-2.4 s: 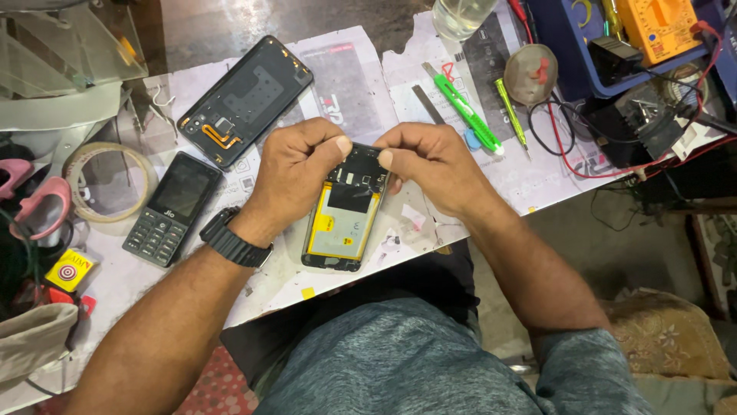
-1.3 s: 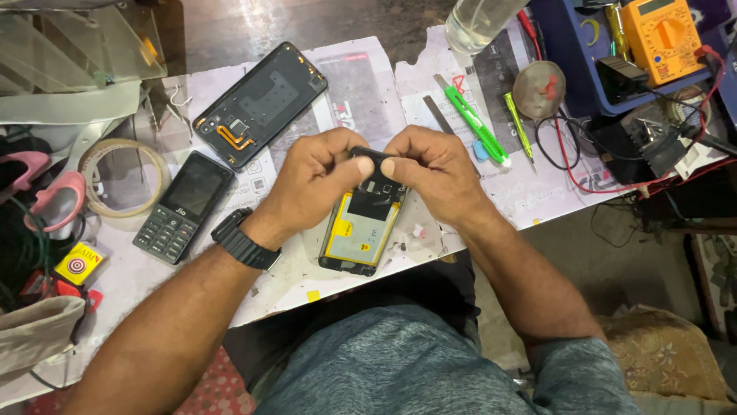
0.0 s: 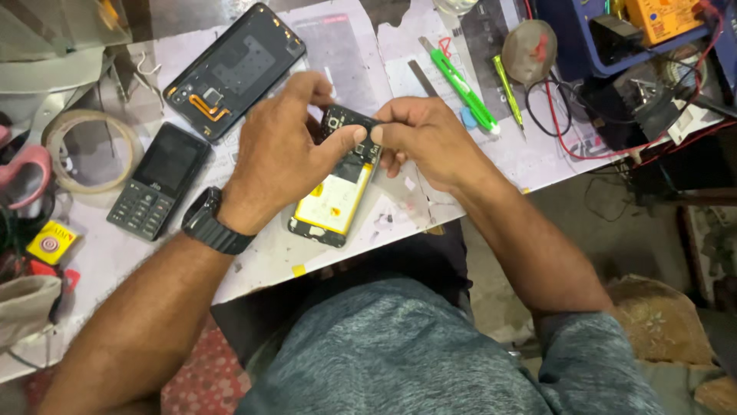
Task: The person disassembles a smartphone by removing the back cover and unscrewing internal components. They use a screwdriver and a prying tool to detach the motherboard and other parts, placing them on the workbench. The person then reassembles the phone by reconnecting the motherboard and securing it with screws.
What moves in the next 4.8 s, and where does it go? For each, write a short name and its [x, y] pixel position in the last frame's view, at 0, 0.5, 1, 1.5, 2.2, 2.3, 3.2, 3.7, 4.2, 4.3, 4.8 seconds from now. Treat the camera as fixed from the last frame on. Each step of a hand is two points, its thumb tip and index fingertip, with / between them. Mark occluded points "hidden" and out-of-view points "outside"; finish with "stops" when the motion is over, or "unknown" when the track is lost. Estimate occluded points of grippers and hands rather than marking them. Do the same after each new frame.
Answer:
opened smartphone with yellow-edged battery: [335, 181] [352, 184] [362, 173] [366, 168] [346, 158] [345, 161] [324, 185] stops
yellow-green precision screwdriver: [508, 93] [508, 93] [513, 79] [517, 63] [452, 68] [421, 61] [234, 16] [253, 19] [269, 14] [281, 14] [344, 23]
left hand: [357, 134]/[324, 96] [379, 191]/[358, 156] [385, 187]/[370, 162] [381, 184]/[368, 168] [356, 184]/[350, 165] [357, 190]/[348, 165] outside [174, 30]/[177, 19] [206, 50]/[210, 40] [226, 68]/[226, 54] [279, 95]/[278, 72]
right hand: [377, 135]/[372, 138] [376, 141]/[379, 149] [522, 71]/[524, 62] [516, 88]/[532, 69] [437, 82]/[440, 66] [412, 74]/[416, 58] [243, 20]/outside [257, 24]/outside [270, 20]/outside [280, 24]/outside [348, 23]/outside

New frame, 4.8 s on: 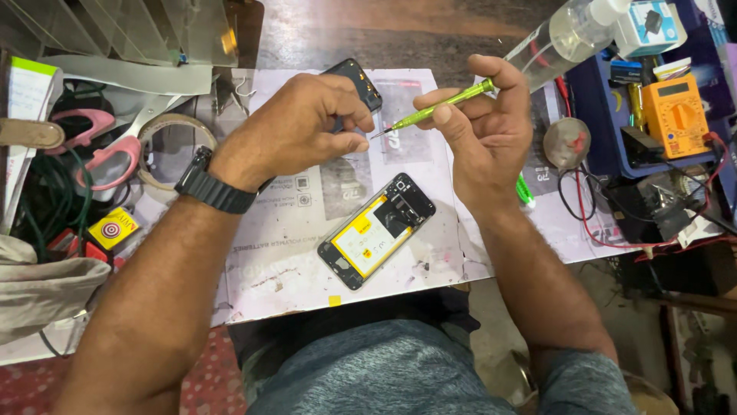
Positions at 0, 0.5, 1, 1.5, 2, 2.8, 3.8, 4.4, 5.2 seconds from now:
opened smartphone with yellow-edged battery: [377, 231] [377, 231] [377, 231] [377, 231] [377, 231] [377, 231] [377, 231] [377, 231] [390, 223]
yellow-green precision screwdriver: [436, 107] [438, 110] [441, 112] [444, 115] [443, 115] [450, 117] [448, 126] [474, 167] [455, 180]
left hand: [363, 149]/[367, 130] [367, 149]/[367, 141] [368, 148]/[365, 139] [370, 152]/[364, 144] [373, 146]/[363, 141] [374, 146]/[362, 141] [375, 150]/[365, 145] [378, 187]/[382, 162] [401, 265]/[401, 206]
right hand: [441, 108]/[474, 68] [441, 110]/[473, 72] [445, 114]/[480, 78] [447, 117]/[483, 81] [444, 118]/[479, 86] [453, 117]/[490, 87] [446, 131]/[490, 101] [476, 170]/[515, 139] [454, 189]/[484, 152]

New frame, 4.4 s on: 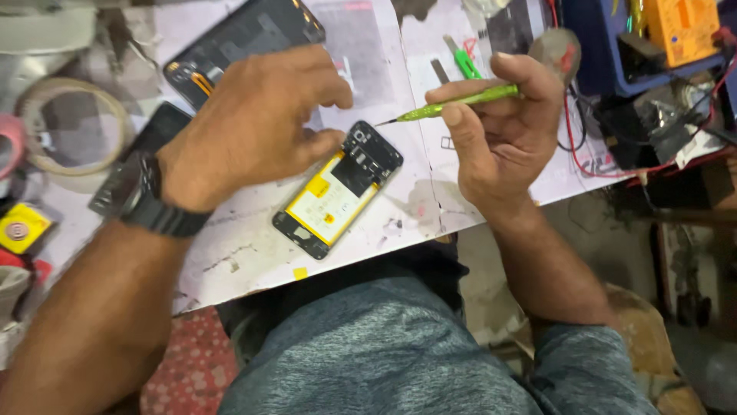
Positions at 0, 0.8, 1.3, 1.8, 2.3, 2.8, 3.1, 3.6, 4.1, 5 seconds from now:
opened smartphone with yellow-edged battery: [339, 190] [357, 176] [356, 172] [354, 174] [354, 177] [355, 179] [353, 176] stops
yellow-green precision screwdriver: [451, 106] [429, 124] [424, 125] [425, 130] [407, 127] [387, 124] [386, 118] [384, 109] stops
left hand: [336, 140]/[337, 107] [373, 228]/[369, 158] [373, 229]/[368, 158] [374, 228]/[370, 161] [376, 229]/[370, 162] [372, 233]/[372, 158] [363, 221]/[369, 153] [365, 220]/[372, 149] [367, 228]/[371, 149] [373, 230]/[372, 146]
right hand: [454, 109]/[502, 65] [430, 133]/[463, 86] [424, 136]/[453, 95] [423, 142]/[448, 100] [388, 138]/[387, 106] [387, 138]/[397, 106] [387, 131]/[393, 99] [387, 113]/[381, 83] [381, 115]/[387, 85] [379, 109]/[384, 76]

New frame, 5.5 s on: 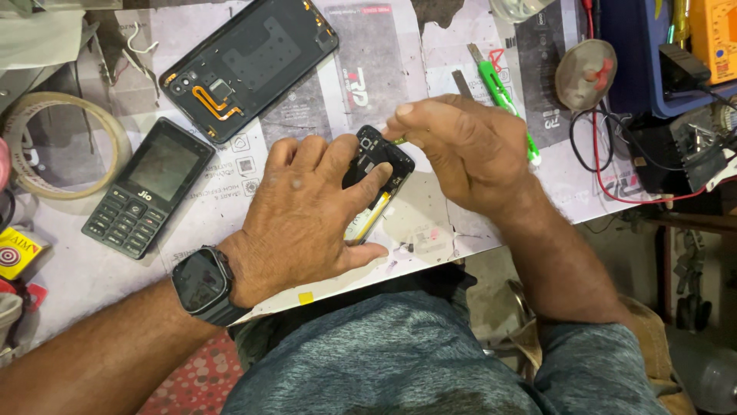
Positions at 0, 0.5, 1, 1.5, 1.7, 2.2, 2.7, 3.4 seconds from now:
opened smartphone with yellow-edged battery: [363, 198] [365, 198] [362, 199] [360, 195] [360, 190] [361, 193] [362, 195] [331, 211]
yellow-green precision screwdriver: [402, 139] [416, 133] [401, 141] [418, 122] [417, 121] [412, 77] [233, 11] [379, 12]
left hand: [380, 258]/[386, 169] [381, 257]/[388, 168] [379, 258]/[387, 169] [379, 257]/[385, 168] [377, 257]/[381, 168] [378, 256]/[381, 169] [381, 251]/[375, 163] [310, 119]/[298, 113]
right hand: [410, 128]/[405, 104] [402, 128]/[417, 100] [409, 132]/[407, 109] [418, 114]/[423, 82] [417, 110]/[419, 84] [403, 76]/[414, 23] [221, 11]/outside [371, 12]/outside

